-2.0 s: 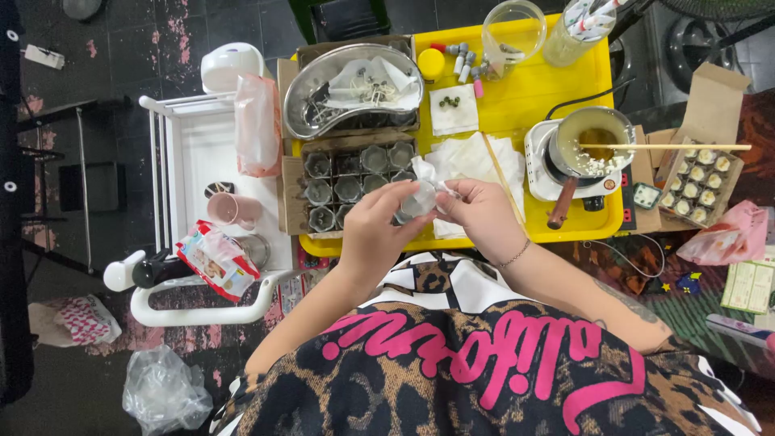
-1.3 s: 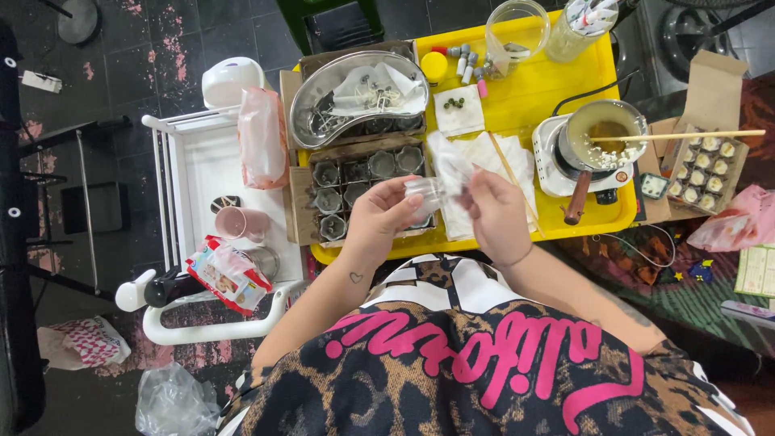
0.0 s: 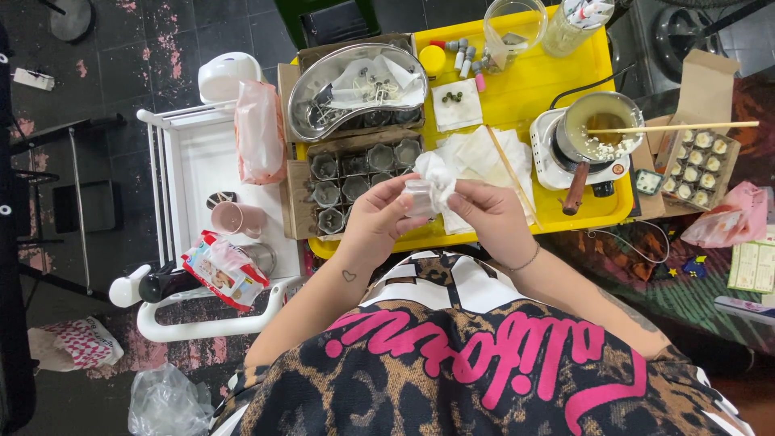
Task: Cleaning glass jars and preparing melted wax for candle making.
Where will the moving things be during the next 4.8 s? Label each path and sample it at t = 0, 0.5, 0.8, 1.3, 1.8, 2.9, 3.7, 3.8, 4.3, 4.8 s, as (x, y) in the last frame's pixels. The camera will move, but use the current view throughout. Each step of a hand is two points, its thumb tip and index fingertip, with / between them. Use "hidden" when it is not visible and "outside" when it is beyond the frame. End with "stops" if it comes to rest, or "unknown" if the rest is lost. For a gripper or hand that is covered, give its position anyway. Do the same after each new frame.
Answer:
small faceted glass jar: (419, 199) (439, 214) (426, 213) (339, 162) (338, 160) (324, 126) stops
white tissue: (438, 176) (441, 201) (434, 196) (470, 217) (475, 211) (467, 211) (459, 229) (467, 235) (517, 234) (534, 170)
small faceted glass jar: (356, 188) (356, 188) (356, 188) hidden hidden (340, 179) (355, 171) (371, 167) (460, 136) (509, 90)
left hand: (407, 198)/(415, 178) (436, 229)/(433, 201) (435, 230)/(426, 204) (356, 171)/(336, 144) (360, 174)/(330, 143) (355, 195)/(326, 183) (348, 183)/(344, 177) (362, 179)/(360, 168) (438, 152)/(456, 121) (499, 108)/(484, 101)
right hand: (451, 202)/(442, 187) (452, 194)/(436, 191) (453, 202)/(440, 200) (486, 209)/(478, 205) (493, 205)/(485, 201) (484, 206)/(477, 204) (473, 216)/(464, 214) (474, 225)/(466, 223) (524, 217)/(513, 171) (532, 164)/(537, 104)

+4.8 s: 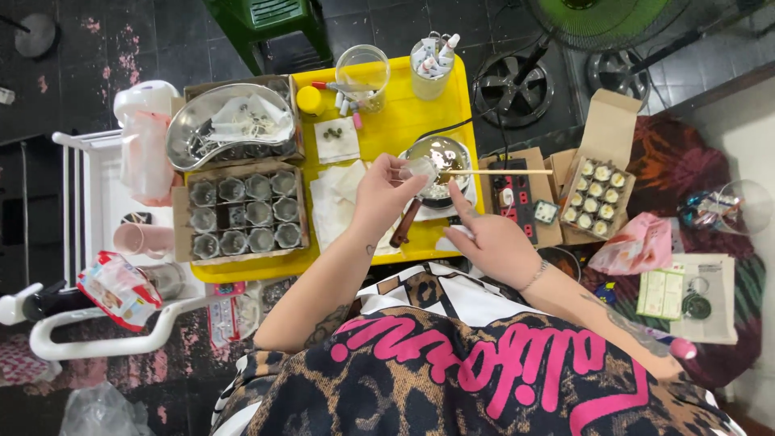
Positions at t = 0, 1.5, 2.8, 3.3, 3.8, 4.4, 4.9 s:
white tissue: (451, 240) (464, 233) (468, 228) (441, 224) (445, 225) (437, 224) (443, 221)
left hand: (424, 177)/(411, 168) (431, 180)/(419, 160) (422, 189)/(412, 167) (431, 185)/(417, 166) (436, 182)/(420, 164) (413, 157)/(412, 168) (418, 159)/(420, 169)
right hand: (449, 234)/(453, 179) (450, 215)/(457, 170) (477, 229)/(472, 187) (447, 218)/(444, 169) (450, 213)/(454, 159) (448, 222)/(441, 174) (450, 212)/(453, 160)

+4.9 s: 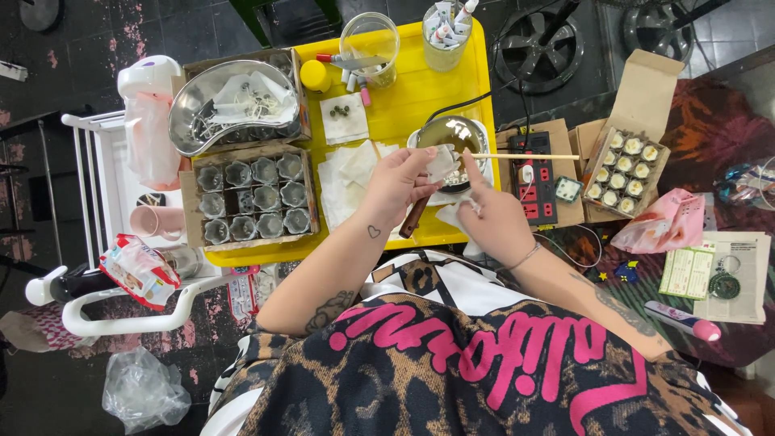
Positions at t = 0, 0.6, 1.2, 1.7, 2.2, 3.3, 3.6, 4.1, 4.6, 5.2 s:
white tissue: (455, 216) (466, 227) (474, 223) (445, 218) (462, 220) (451, 208) (452, 211) (458, 225) (444, 223) (443, 218)
left hand: (430, 150)/(431, 160) (416, 145)/(428, 138) (441, 163)/(435, 140) (442, 154)/(429, 147) (435, 147)/(429, 143) (422, 142)/(424, 153) (426, 150)/(435, 151) (414, 137)/(429, 139) (439, 161)/(441, 154) (426, 144)/(423, 157)
right hand: (464, 206)/(468, 151) (469, 218)/(480, 164) (478, 213)/(483, 161) (453, 213)/(458, 157) (461, 204)/(468, 149) (458, 208)/(452, 155) (457, 202)/(462, 144) (459, 211)/(471, 149) (452, 221)/(454, 164) (454, 216)/(447, 164)

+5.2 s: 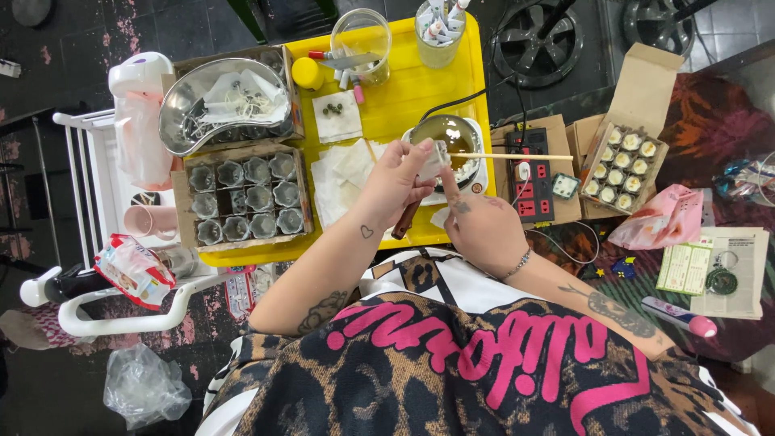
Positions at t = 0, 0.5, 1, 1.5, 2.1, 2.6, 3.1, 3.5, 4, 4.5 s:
white tissue: (442, 218) (445, 216) (459, 225) (445, 214) (442, 213) (463, 224) (458, 220) (457, 213) (456, 211) (471, 220)
left hand: (424, 143)/(421, 156) (431, 151)/(427, 157) (436, 162)/(427, 145) (431, 157)/(436, 142) (432, 158)/(430, 144) (406, 142)/(429, 138) (415, 147)/(423, 134) stops
right hand: (453, 216)/(445, 163) (455, 209)/(455, 148) (460, 208)/(466, 151) (456, 210)/(451, 151) (454, 212)/(439, 159) (464, 207)/(472, 147) (463, 209)/(468, 160) (465, 206)/(449, 177) (465, 205)/(449, 173) (471, 201)/(460, 168)

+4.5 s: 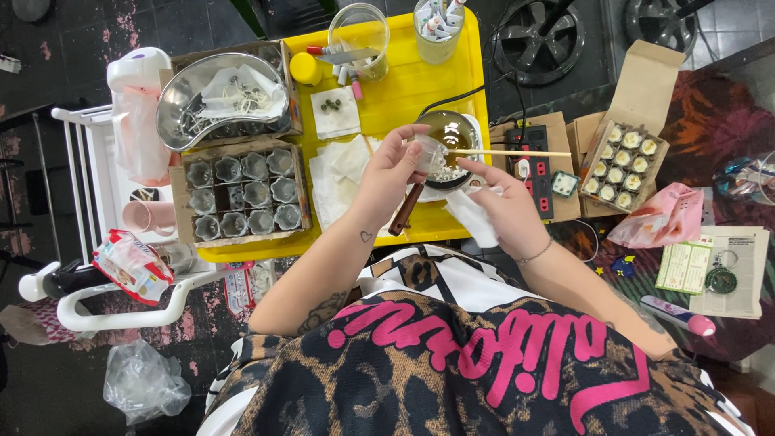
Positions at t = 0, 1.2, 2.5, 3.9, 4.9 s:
white tissue: (471, 216) (470, 226) (465, 266) hidden (511, 159)
small faceted glass jar: (429, 155) (412, 162) (409, 181) (407, 176) (403, 170)
left hand: (418, 145)/(427, 131) (400, 151)/(411, 140) (396, 167)/(412, 161) (394, 163)/(408, 156) (386, 157)/(400, 148)
right hand: (471, 196)/(460, 163) (467, 216)/(464, 162) (465, 228)/(471, 203) (463, 216)/(472, 217) (487, 155)/(493, 139)

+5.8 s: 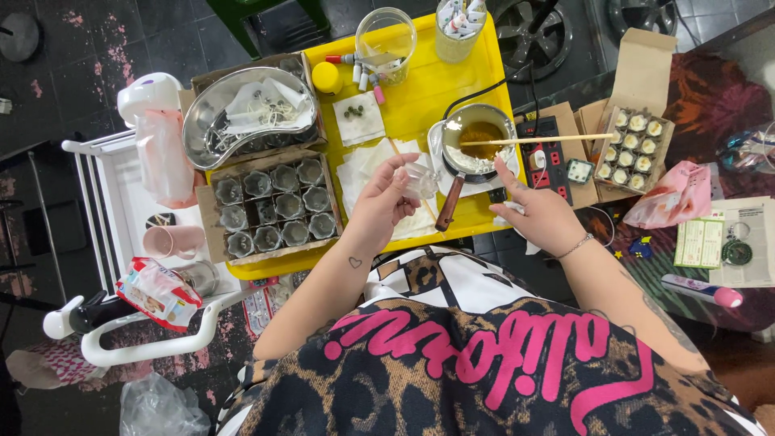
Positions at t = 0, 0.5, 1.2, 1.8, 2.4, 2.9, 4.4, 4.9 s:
white tissue: (513, 214) (533, 231) (510, 218) (582, 227) (490, 199) (453, 148) (476, 130) (465, 134)
small faceted glass jar: (419, 180) (419, 179) (417, 180) (417, 175) (419, 167) (427, 147) (444, 149) (435, 142)
left hand: (402, 171)/(415, 158) (401, 170)/(414, 158) (398, 170)/(411, 159) (398, 165)/(412, 154) (398, 160)/(412, 145) (432, 146)/(436, 126) (458, 164)/(446, 134) (429, 139)/(432, 122)
right hand: (494, 212)/(497, 160) (517, 211)/(516, 171) (497, 194)/(492, 159) (587, 188)/(569, 197) (502, 206)/(507, 175) (465, 147)/(452, 129) (475, 119)/(467, 121) (461, 136)/(450, 121)

